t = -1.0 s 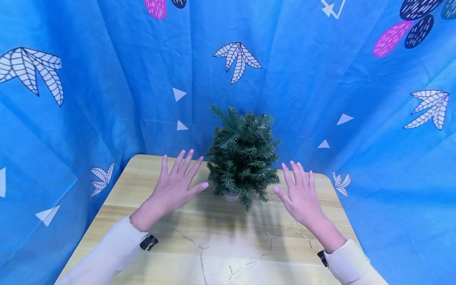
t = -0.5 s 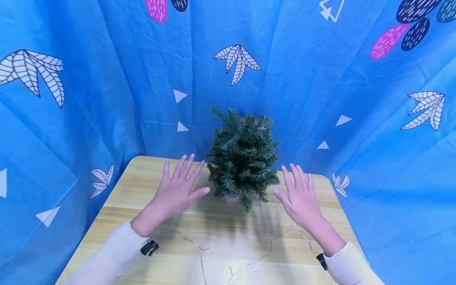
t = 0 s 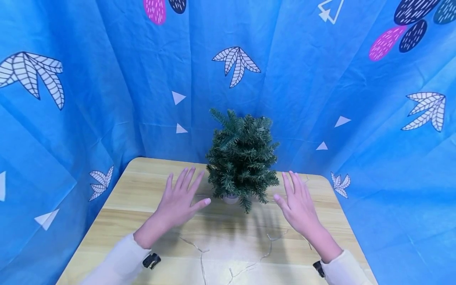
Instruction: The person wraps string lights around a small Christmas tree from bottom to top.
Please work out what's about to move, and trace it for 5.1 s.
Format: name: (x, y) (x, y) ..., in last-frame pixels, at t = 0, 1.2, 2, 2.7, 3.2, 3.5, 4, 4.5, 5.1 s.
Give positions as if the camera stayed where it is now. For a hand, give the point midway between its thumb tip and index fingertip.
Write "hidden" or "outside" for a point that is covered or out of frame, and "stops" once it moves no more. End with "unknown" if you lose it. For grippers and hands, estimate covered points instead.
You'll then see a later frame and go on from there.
white string lights: (270, 241) (270, 241) (270, 241) (270, 241) (244, 267) (243, 265) (243, 257) (245, 254) (247, 245)
right hand: (277, 184) (264, 213) (249, 238) (244, 266) (246, 268) (246, 264) (248, 259) (253, 251) (261, 242)

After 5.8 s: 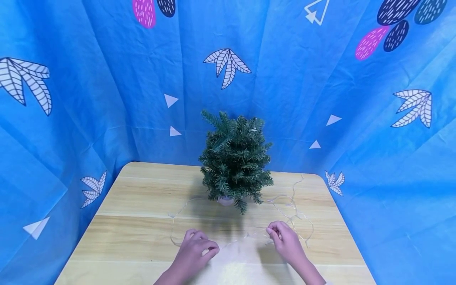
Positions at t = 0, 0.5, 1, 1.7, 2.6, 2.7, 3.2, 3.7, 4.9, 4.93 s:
white string lights: (246, 237) (249, 230) (251, 226) (252, 229) (248, 232) (247, 231) (245, 229) (247, 224) (256, 207) (257, 206)
left hand: (216, 252) (212, 243) (207, 236) (213, 227) (233, 226) (235, 226) (237, 227) (232, 225) (207, 226) (206, 226)
right hand: (265, 232) (274, 226) (280, 222) (276, 222) (246, 224) (243, 226) (240, 227) (246, 223) (272, 206) (273, 205)

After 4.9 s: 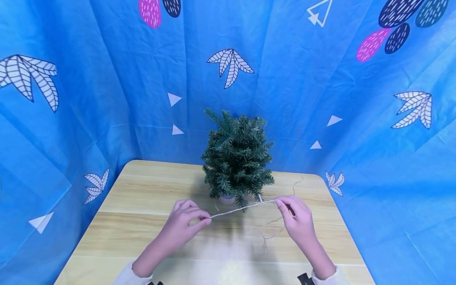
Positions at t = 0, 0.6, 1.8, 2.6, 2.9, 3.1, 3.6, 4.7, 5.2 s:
white string lights: (259, 203) (262, 200) (267, 188) (274, 184) (275, 185) (275, 185) (277, 190) (285, 191) (287, 192)
left hand: (208, 223) (201, 219) (192, 187) (206, 169) (210, 169) (212, 171) (216, 173) (251, 187) (279, 194)
right hand: (274, 203) (284, 198) (300, 193) (308, 195) (309, 198) (310, 200) (312, 204) (307, 203) (297, 202)

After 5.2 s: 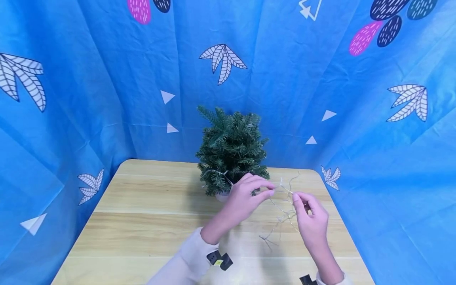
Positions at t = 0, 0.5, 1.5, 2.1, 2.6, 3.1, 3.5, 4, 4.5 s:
white string lights: (281, 188) (279, 193) (281, 195) (284, 192) (284, 190) (286, 189) (288, 190) stops
right hand: (291, 198) (280, 200) (285, 202) (295, 196) (304, 192) (311, 189) (316, 188) (326, 187) (335, 186)

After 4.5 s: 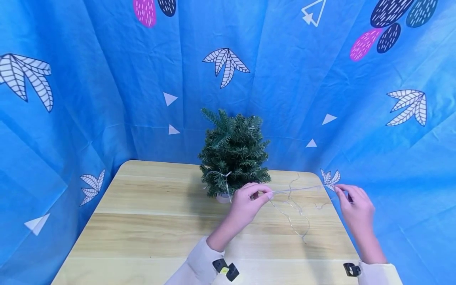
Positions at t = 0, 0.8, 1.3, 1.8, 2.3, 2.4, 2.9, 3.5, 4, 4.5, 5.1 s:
white string lights: (292, 190) (296, 181) (296, 181) (295, 179) (295, 174) (295, 174) (295, 170) (300, 155) (299, 155) (297, 159) (294, 160)
left hand: (271, 194) (287, 180) (307, 161) (311, 156) (309, 153) (309, 153) (306, 143) (296, 121) (291, 115) (290, 114) (280, 106)
right hand: (335, 188) (323, 172) (314, 164) (311, 159) (309, 153) (308, 153) (306, 156) (299, 162) (296, 167) (295, 173) (295, 184)

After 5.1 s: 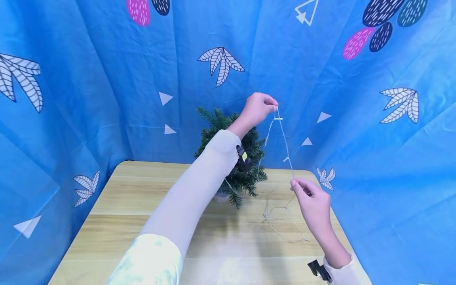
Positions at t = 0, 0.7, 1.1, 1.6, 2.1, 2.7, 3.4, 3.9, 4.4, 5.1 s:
white string lights: (288, 158) (278, 154) (273, 156) (272, 157) (272, 157) (269, 157) (273, 164) (274, 154) (280, 155) (283, 151)
left hand: (275, 105) (259, 105) (254, 110) (252, 112) (254, 109) (271, 136) (274, 166) (275, 137) (279, 110) (286, 82)
right hand: (289, 182) (286, 185) (286, 185) (286, 183) (286, 181) (282, 173) (275, 168) (279, 169) (282, 168) (277, 172)

